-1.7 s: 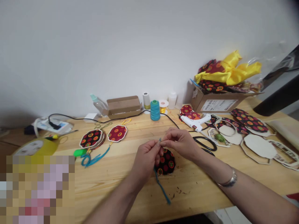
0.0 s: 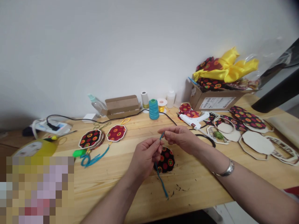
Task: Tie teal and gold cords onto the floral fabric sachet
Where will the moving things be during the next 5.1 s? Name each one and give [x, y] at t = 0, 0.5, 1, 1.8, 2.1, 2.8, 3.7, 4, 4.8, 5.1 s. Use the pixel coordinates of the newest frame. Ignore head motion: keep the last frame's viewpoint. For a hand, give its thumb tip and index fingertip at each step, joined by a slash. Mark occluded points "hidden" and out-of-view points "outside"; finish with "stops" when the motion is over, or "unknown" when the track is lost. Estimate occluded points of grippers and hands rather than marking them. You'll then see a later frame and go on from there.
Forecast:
teal cord: [157, 170] [156, 171] [167, 133] [182, 129] [164, 140] [171, 161] [169, 136] [158, 141] [158, 147] [156, 146]
left hand: [162, 140]/[164, 144] [165, 142]/[167, 147] [161, 141]/[165, 145] [163, 141]/[172, 150] [166, 145]/[168, 151] [157, 137]/[157, 134] [168, 146]/[169, 150] [160, 141]/[163, 141] [159, 141]/[162, 143] [157, 140]/[161, 141]
right hand: [163, 135]/[159, 133] [162, 140]/[163, 141] [177, 120]/[177, 124] [175, 132]/[178, 135] [167, 166]/[163, 173] [186, 157]/[186, 158] [180, 117]/[180, 120] [165, 137]/[164, 139] [161, 151]/[159, 155] [162, 151]/[159, 154]

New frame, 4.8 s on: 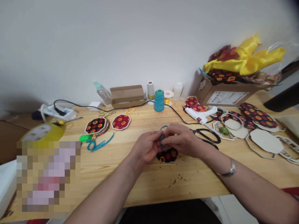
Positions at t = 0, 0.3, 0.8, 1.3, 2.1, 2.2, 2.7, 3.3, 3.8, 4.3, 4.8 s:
teal cord: [162, 137] [161, 137] [159, 136] [159, 127] [168, 130] [169, 130] [168, 130] [167, 128] [167, 135] stops
left hand: [163, 132]/[167, 134] [161, 131]/[165, 132] [160, 130]/[164, 130] [163, 129]/[163, 128] [167, 134]/[170, 133] [167, 135]/[171, 134] [166, 134]/[169, 138] [158, 128]/[159, 118] [164, 129]/[167, 122] [166, 128]/[168, 133] [166, 129]/[167, 136]
right hand: [165, 141]/[163, 145] [166, 142]/[163, 144] [166, 144]/[161, 143] [161, 152]/[159, 145] [168, 132]/[167, 132] [169, 131]/[168, 131] [172, 127]/[171, 129] [175, 126]/[175, 129] [173, 132]/[170, 137] [173, 130]/[171, 133] [172, 131]/[170, 133]

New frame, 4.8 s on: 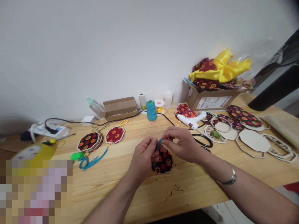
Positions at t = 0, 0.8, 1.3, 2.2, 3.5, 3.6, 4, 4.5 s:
teal cord: [158, 146] [159, 141] [159, 141] [153, 139] [152, 138] stops
gold cord: hidden hidden hidden hidden [171, 108] [170, 110] [166, 118] [161, 124]
white spool of gold cord: [159, 105] [159, 105] [159, 105] [159, 105] [159, 106] [164, 108] stops
left hand: [158, 139]/[159, 146] [160, 141]/[162, 145] [162, 141]/[163, 145] [156, 138]/[157, 144] [154, 137]/[156, 143] [153, 137]/[156, 142] stops
right hand: [164, 140]/[162, 143] [164, 140]/[163, 143] [164, 139]/[164, 143] [180, 119]/[180, 121] [173, 109]/[176, 115] [170, 106]/[174, 114] [171, 115]/[173, 119] [166, 132]/[160, 132]

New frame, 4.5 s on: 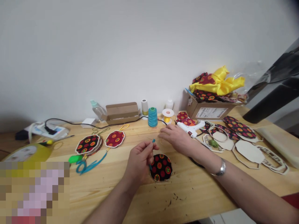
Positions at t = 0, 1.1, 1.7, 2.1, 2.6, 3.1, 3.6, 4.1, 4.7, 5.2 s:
gold cord: [162, 131] [159, 139] [158, 139] [160, 130] [164, 128] [161, 121] [177, 132] [175, 137] [175, 127] [161, 116]
left hand: [155, 143]/[156, 147] [152, 141]/[153, 144] [155, 142]/[152, 147] [153, 141]/[150, 147] [157, 144]/[155, 151] stops
right hand: [167, 138]/[161, 139] [165, 136]/[165, 138] [164, 135]/[162, 133] [174, 113]/[170, 113] [173, 106]/[170, 106] [162, 101]/[161, 102] [176, 129]/[176, 130] [165, 130]/[165, 130] [193, 108]/[192, 110] [165, 91]/[163, 91]

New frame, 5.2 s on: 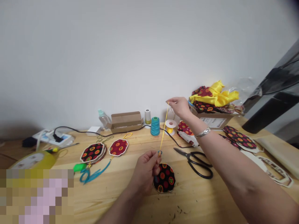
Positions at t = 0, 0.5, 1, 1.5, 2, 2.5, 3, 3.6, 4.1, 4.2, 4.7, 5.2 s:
gold cord: [165, 125] [175, 144] [179, 150] [179, 149] [174, 131] [176, 136] [175, 137] [164, 150] [171, 142] stops
white spool of gold cord: [171, 126] [171, 126] [166, 123] stops
left hand: [162, 152]/[159, 159] [162, 152]/[158, 160] [164, 154]/[161, 161] [163, 153]/[160, 161] [162, 151]/[160, 159] [161, 151]/[160, 156] [160, 151]/[160, 155] [159, 151]/[159, 153] [162, 154]/[163, 156] [163, 153]/[164, 156] [162, 152]/[164, 154] [159, 150]/[161, 151]
right hand: [168, 102]/[166, 102] [179, 133]/[173, 135] [165, 126]/[166, 120] [166, 125]/[164, 119] [163, 153]/[162, 151] [162, 157]/[159, 158] [163, 164]/[164, 170] [164, 154]/[168, 160] [164, 158]/[166, 160] [164, 158]/[167, 161] [163, 159]/[168, 167] [161, 161]/[167, 169]

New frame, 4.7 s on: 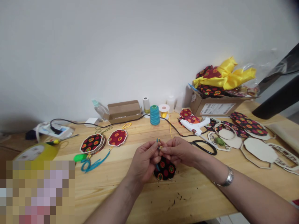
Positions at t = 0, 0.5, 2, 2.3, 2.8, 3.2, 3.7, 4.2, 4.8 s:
teal cord: [158, 141] [154, 139] [153, 138] [154, 138] [155, 139] [155, 139] [157, 140] [159, 141] [159, 142]
gold cord: [170, 131] [170, 131] [170, 130] [170, 130] [170, 130] [171, 130] [163, 145] [164, 146] [166, 147]
left hand: [160, 143]/[163, 144] [157, 140]/[159, 141] [155, 139]/[157, 139] [156, 140]/[158, 140] [157, 141]/[159, 141] [156, 141]/[159, 140] [159, 141]/[162, 141] [160, 143]/[163, 141] [160, 145]/[162, 146]
right hand: [161, 149]/[167, 157] [159, 151]/[166, 159] [159, 151]/[155, 148] [158, 150]/[156, 146] [160, 149]/[158, 150] [159, 150]/[159, 153] [166, 153]/[166, 154] [168, 151]/[169, 155] [170, 152]/[172, 157]

